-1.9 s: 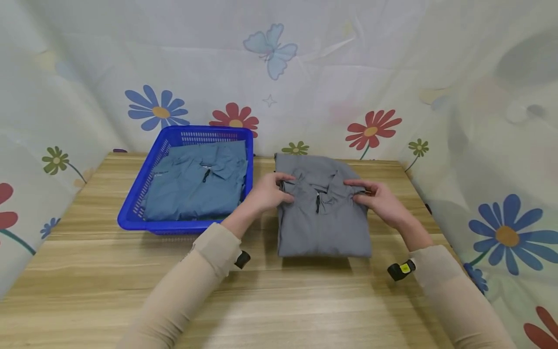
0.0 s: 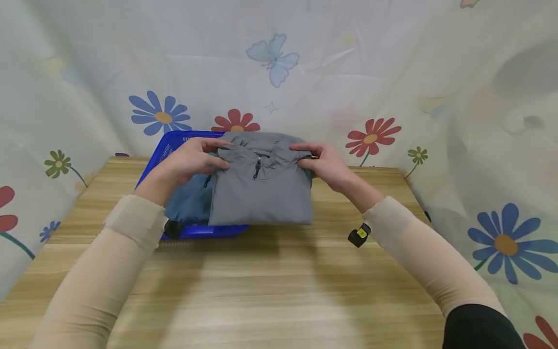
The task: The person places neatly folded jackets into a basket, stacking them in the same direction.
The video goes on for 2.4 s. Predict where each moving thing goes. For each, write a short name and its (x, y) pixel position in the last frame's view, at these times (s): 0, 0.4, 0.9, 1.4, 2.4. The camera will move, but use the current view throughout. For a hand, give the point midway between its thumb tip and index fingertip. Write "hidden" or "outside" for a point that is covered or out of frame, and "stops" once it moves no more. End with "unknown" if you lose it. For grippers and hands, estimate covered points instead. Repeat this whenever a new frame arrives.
folded gray jacket: (262, 180) (249, 178) (231, 174) (210, 176) (192, 178)
left hand: (228, 156) (216, 153) (199, 150) (180, 149) (163, 151)
right hand: (289, 156) (276, 153) (259, 149) (242, 150) (225, 154)

